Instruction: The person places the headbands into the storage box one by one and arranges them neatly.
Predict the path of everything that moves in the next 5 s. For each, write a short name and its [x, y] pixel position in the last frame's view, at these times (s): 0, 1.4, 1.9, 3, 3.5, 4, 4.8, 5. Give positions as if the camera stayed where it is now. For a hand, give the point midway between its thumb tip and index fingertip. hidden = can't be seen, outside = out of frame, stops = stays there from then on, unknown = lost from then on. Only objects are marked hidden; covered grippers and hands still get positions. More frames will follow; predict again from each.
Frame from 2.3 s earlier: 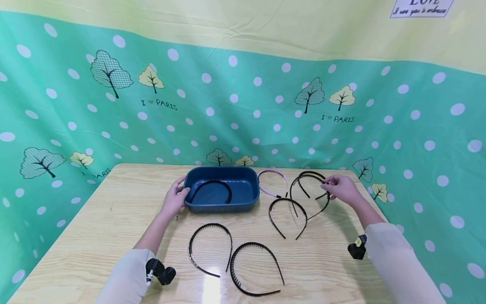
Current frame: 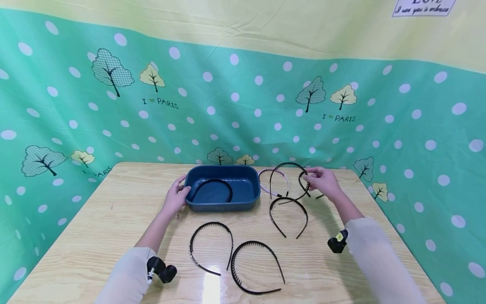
thin black toothed headband: [292, 164] [279, 160] [273, 157] [265, 155] [261, 154] [256, 155] [249, 156] [246, 156]
right hand: [303, 174] [289, 171] [284, 169] [274, 166] [270, 165] [266, 166] [258, 167] [256, 167]

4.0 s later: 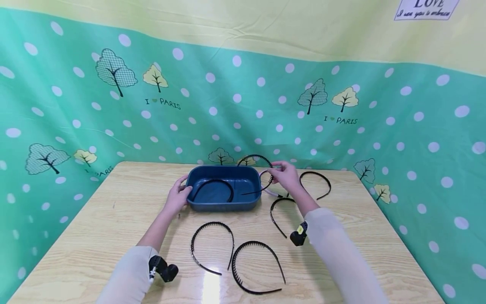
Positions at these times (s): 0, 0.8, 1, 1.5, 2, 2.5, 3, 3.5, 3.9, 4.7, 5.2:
thin black toothed headband: [257, 155] [250, 157] [248, 157] [243, 158] [237, 160] [232, 162] [228, 164] [224, 166] [222, 167] [220, 171] [219, 174]
right hand: [267, 167] [259, 168] [257, 168] [251, 170] [246, 171] [241, 173] [236, 175] [232, 176] [230, 176] stops

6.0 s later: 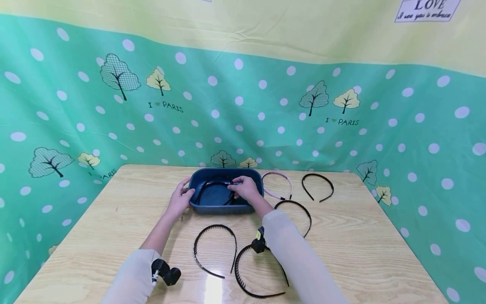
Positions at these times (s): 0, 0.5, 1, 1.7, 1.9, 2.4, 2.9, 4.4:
right hand: [227, 185] [226, 189] [227, 192] [227, 193] [227, 192] [230, 188] [245, 175] [325, 173]

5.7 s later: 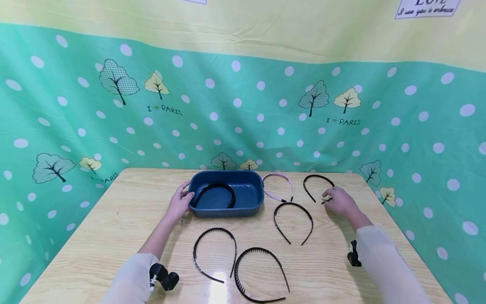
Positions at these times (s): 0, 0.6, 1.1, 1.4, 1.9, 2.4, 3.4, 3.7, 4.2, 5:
black headband: [319, 176] [320, 176] [323, 178] [323, 177] [322, 178] [321, 174] [311, 171] [306, 170] [303, 167] [291, 163]
right hand: [324, 201] [325, 205] [323, 205] [320, 201] [318, 199] [317, 197] [308, 192] [306, 190] [303, 189] [289, 189]

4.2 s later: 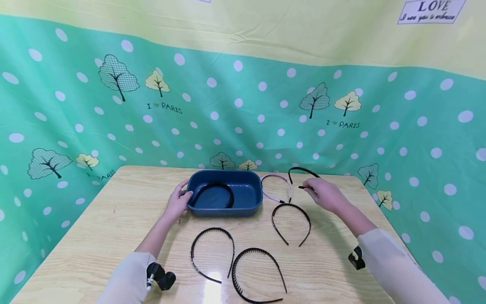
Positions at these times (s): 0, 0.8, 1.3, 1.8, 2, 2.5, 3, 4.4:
black headband: [303, 169] [292, 165] [285, 163] [276, 164] [272, 163] [265, 165] [257, 166] [240, 172]
right hand: [303, 190] [289, 190] [280, 191] [271, 194] [267, 195] [259, 195] [249, 196] [231, 202]

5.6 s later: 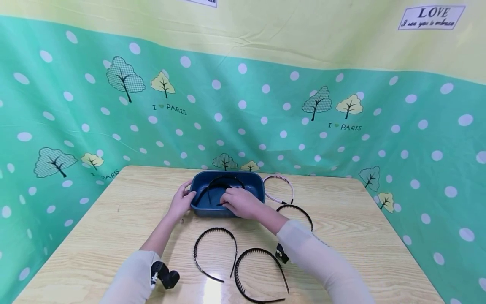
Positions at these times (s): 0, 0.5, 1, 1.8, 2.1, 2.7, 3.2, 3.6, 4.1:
black headband: [228, 176] [225, 178] [221, 179] [217, 181] stops
right hand: [219, 207] [216, 205] [211, 205] [207, 206] [206, 206] [204, 206] [206, 202] [211, 196] [221, 188]

